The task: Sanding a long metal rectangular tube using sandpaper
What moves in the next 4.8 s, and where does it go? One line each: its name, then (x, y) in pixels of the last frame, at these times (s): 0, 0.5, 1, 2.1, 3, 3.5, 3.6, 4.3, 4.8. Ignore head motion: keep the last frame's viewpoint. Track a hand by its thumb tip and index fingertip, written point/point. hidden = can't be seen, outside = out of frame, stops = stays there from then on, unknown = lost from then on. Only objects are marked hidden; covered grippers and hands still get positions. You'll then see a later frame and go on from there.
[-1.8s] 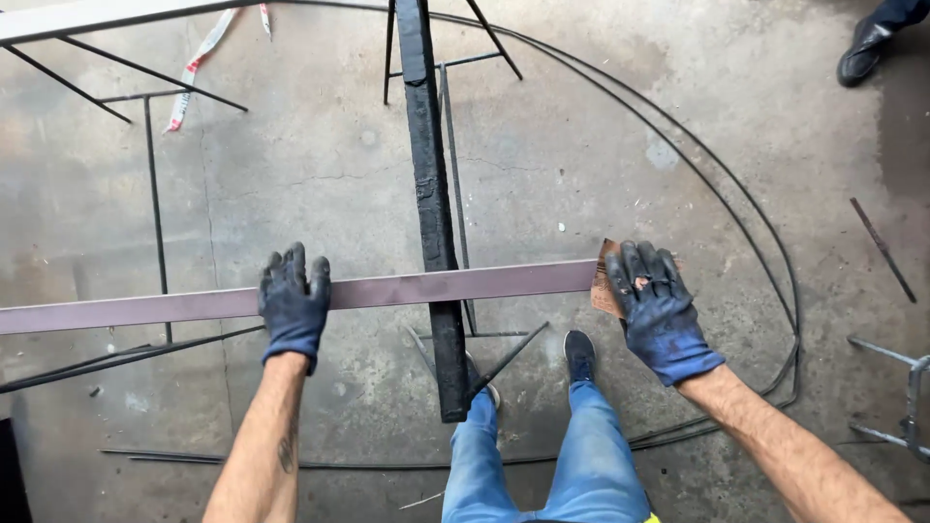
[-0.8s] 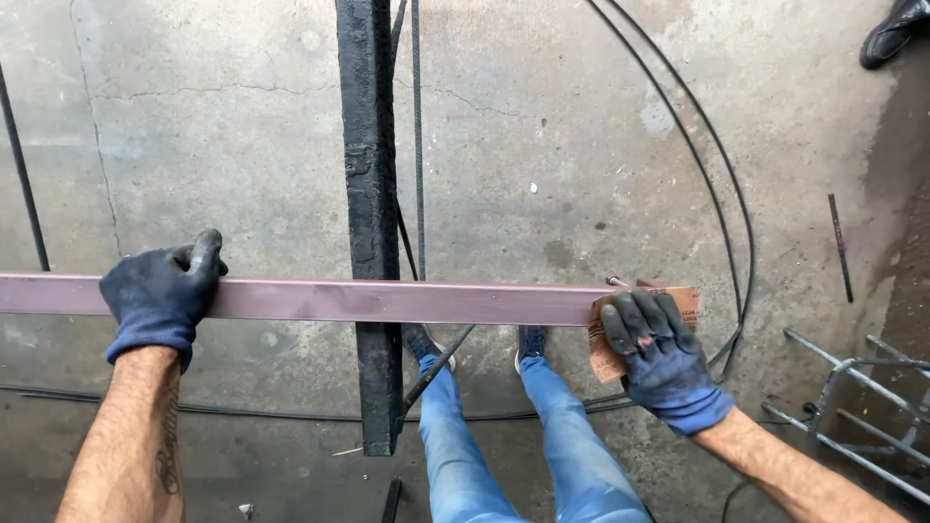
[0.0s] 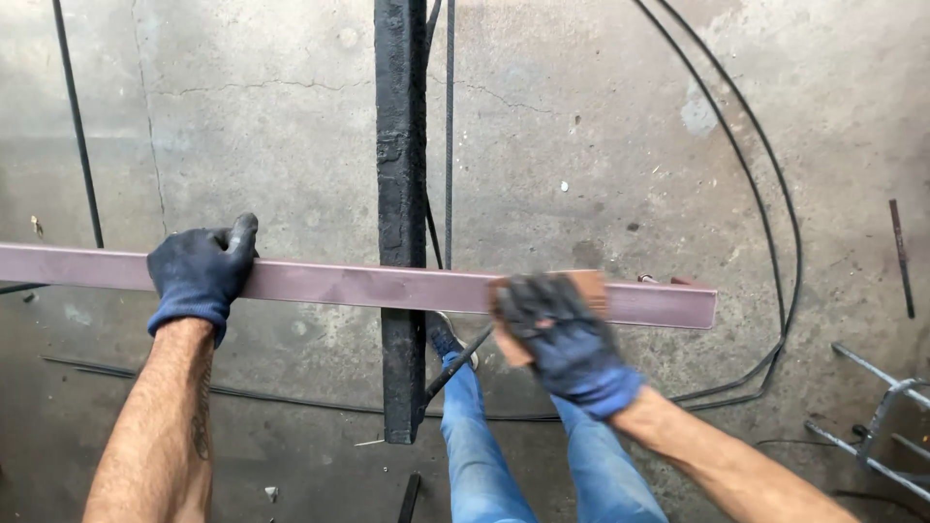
brown sandpaper sheet: (548, 311) (571, 308) (557, 305) (689, 313) (692, 316) (705, 322) (693, 316) (698, 304) (647, 307)
right hand: (534, 332)/(496, 299) (563, 332)/(512, 300) (513, 329)/(496, 297) (642, 332)/(634, 298) (662, 336)/(676, 281) (650, 318)/(681, 281) (681, 336)/(701, 283) (663, 324)/(660, 273) (609, 324)/(621, 274)

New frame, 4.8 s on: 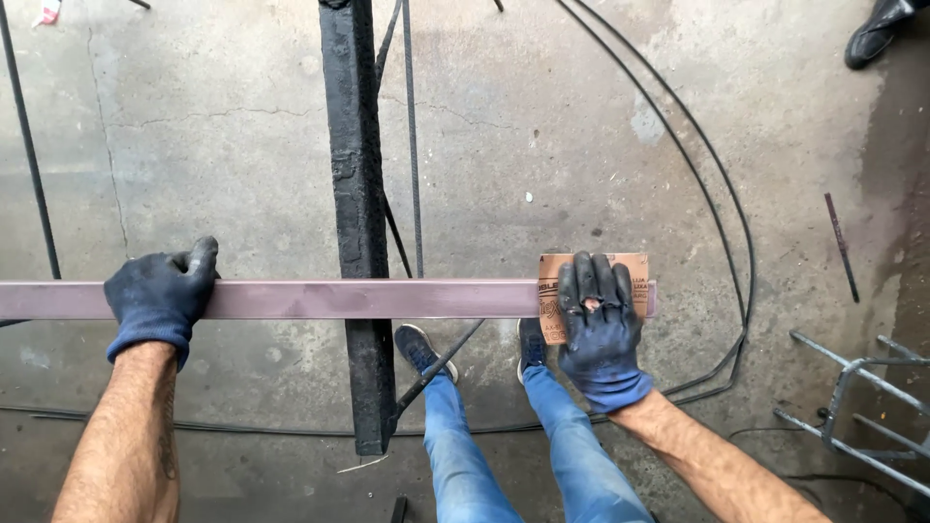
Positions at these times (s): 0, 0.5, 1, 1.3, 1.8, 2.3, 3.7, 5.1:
brown sandpaper sheet: (593, 296) (628, 307) (636, 311) (643, 312) (605, 313) (630, 309) (627, 295) (320, 300)
right hand: (560, 316)/(567, 268) (617, 334)/(606, 285) (631, 335)/(611, 289) (611, 328)/(618, 289) (609, 339)/(577, 297) (621, 331)/(604, 289) (589, 318)/(595, 275) (313, 379)/(276, 309)

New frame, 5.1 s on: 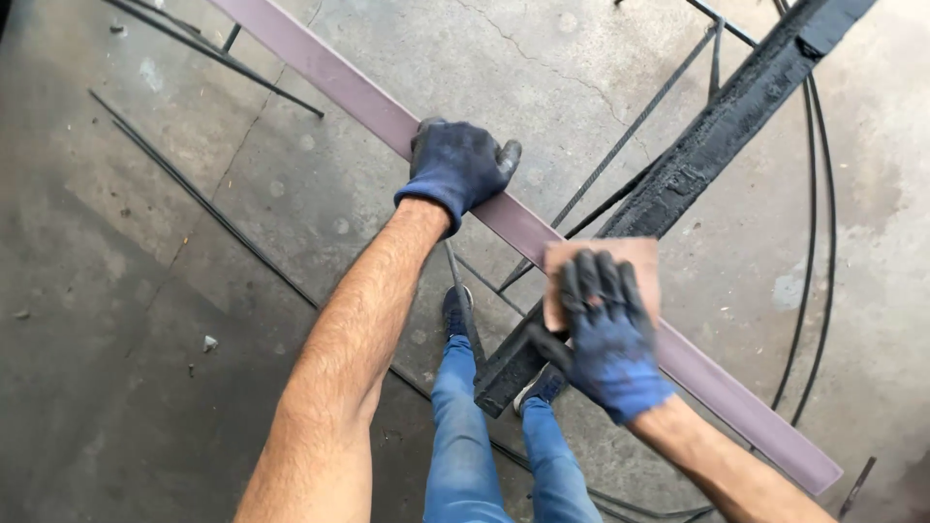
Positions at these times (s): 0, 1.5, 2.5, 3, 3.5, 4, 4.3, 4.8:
brown sandpaper sheet: (602, 283) (643, 328) (588, 275) (630, 303) (690, 358) (707, 380) (541, 233) (599, 279)
left hand: (520, 144)/(480, 171) (515, 128)/(484, 157) (513, 131)/(479, 153) (509, 132)/(477, 152) (504, 127)/(477, 159) (506, 126)/(473, 158) stops
right hand: (525, 333)/(565, 263) (577, 381)/(609, 322) (503, 326)/(541, 262) (550, 361)/(575, 296) (608, 410)/(648, 346) (632, 425)/(669, 369) (468, 297)/(495, 226) (514, 335)/(546, 272)

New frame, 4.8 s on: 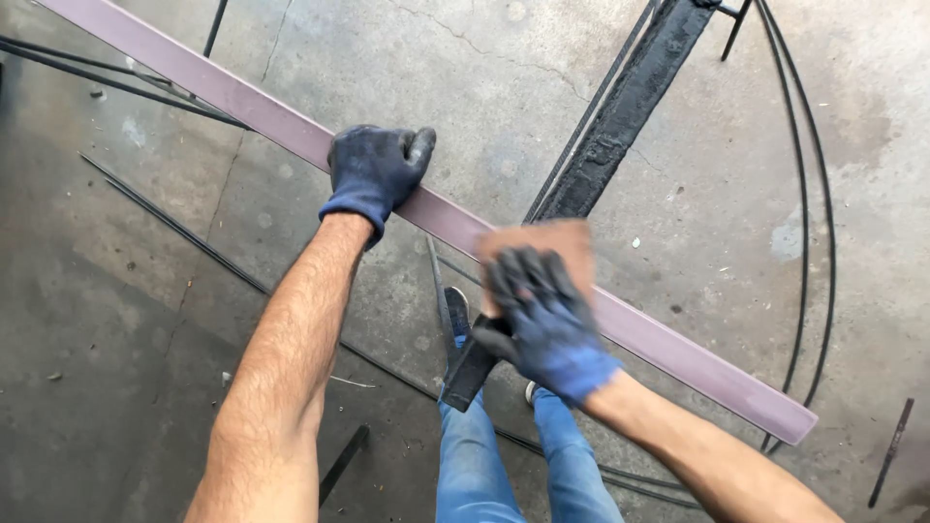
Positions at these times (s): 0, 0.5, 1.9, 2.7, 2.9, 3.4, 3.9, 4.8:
brown sandpaper sheet: (536, 266) (763, 403) (662, 334) (688, 363) (706, 383) (719, 382) stops
right hand: (465, 334)/(479, 267) (676, 433)/(718, 383) (585, 349)/(613, 308) (654, 373)/(639, 328) (687, 394)/(662, 354) (710, 436)/(700, 371) (717, 421)/(727, 380) (693, 380)/(679, 340)

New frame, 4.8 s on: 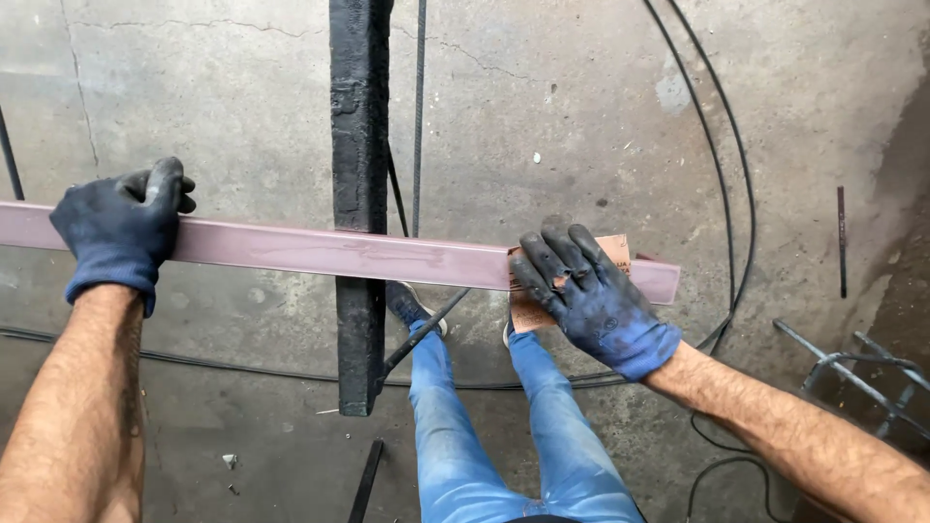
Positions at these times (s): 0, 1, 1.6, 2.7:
brown sandpaper sheet: (570, 280) (638, 294) (591, 294) (656, 287)
right hand: (547, 289)/(514, 257) (638, 311)/(636, 257) (563, 299)/(557, 252) (623, 298)/(664, 247)

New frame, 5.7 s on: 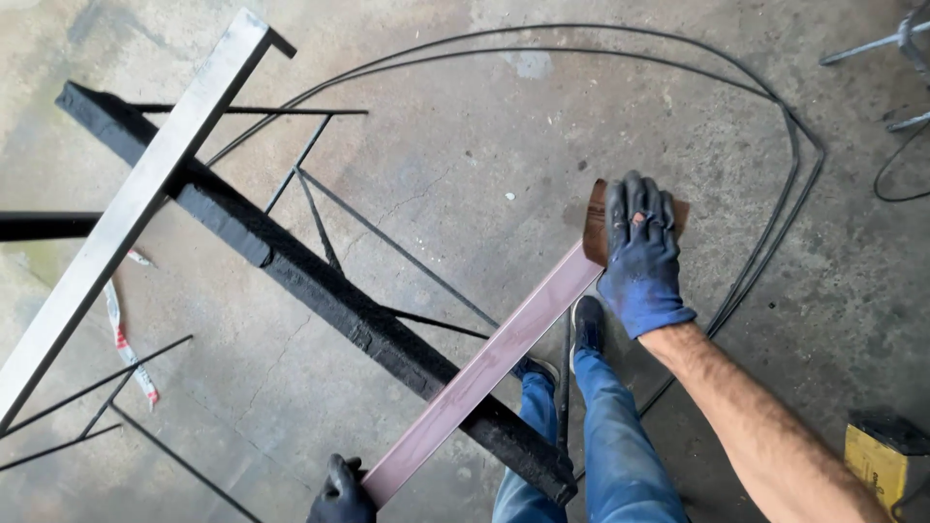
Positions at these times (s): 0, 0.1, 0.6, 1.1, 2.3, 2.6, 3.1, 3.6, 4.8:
brown sandpaper sheet: (634, 225) (607, 255) (499, 400) (559, 314) (489, 396) outside outside outside outside
left hand: (334, 457)/(362, 461) (335, 456)/(364, 461) (336, 458)/(364, 465) (342, 455)/(366, 468) outside outside outside outside outside
right hand: (616, 246)/(608, 200) (593, 285)/(579, 238) (508, 404)/(466, 380) (542, 343)/(515, 315) (480, 440)/(453, 388) outside outside outside outside

